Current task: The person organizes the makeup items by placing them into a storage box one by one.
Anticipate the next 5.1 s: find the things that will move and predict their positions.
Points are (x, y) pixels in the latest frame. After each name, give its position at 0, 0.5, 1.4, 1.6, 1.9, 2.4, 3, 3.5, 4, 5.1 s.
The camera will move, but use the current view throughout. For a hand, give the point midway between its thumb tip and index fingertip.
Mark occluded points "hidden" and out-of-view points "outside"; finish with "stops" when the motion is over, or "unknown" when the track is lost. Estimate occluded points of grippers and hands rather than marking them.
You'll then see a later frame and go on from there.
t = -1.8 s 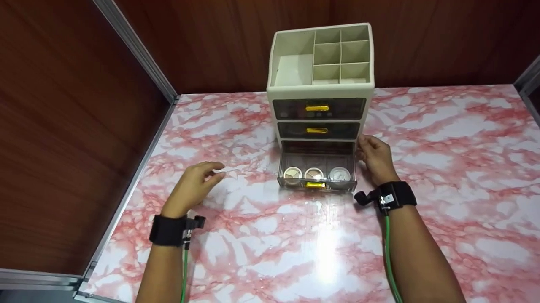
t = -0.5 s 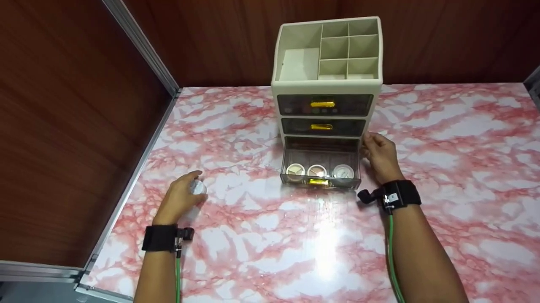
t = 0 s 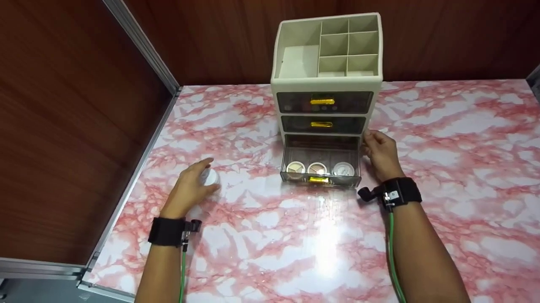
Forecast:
small round jar with pale blue lid: (208, 177) (242, 164) (287, 154) (297, 152) (301, 152) (305, 152) (308, 154) hidden hidden hidden
left hand: (221, 169) (254, 157) (301, 151) (310, 151) (314, 150) (316, 152) (318, 152) (315, 155) (311, 156) (306, 158)

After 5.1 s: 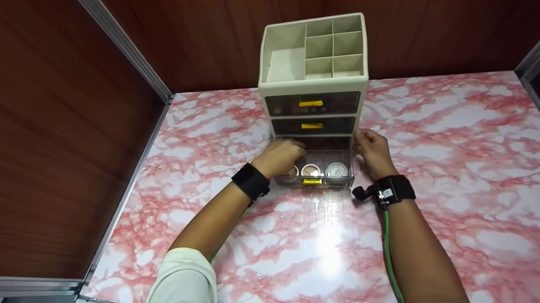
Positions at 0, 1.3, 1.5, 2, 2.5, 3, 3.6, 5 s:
clear plastic drawer with gold handle: (315, 167) (315, 167) (315, 167) (315, 167) (314, 167) (313, 165) (313, 158) (315, 146)
left hand: (299, 160) (278, 165) (279, 172) (276, 184) (278, 181) (277, 177) (276, 166) (281, 146)
right hand: (357, 129) (359, 130) (366, 127) (368, 160) (355, 184) (353, 180) (352, 167) (353, 144)

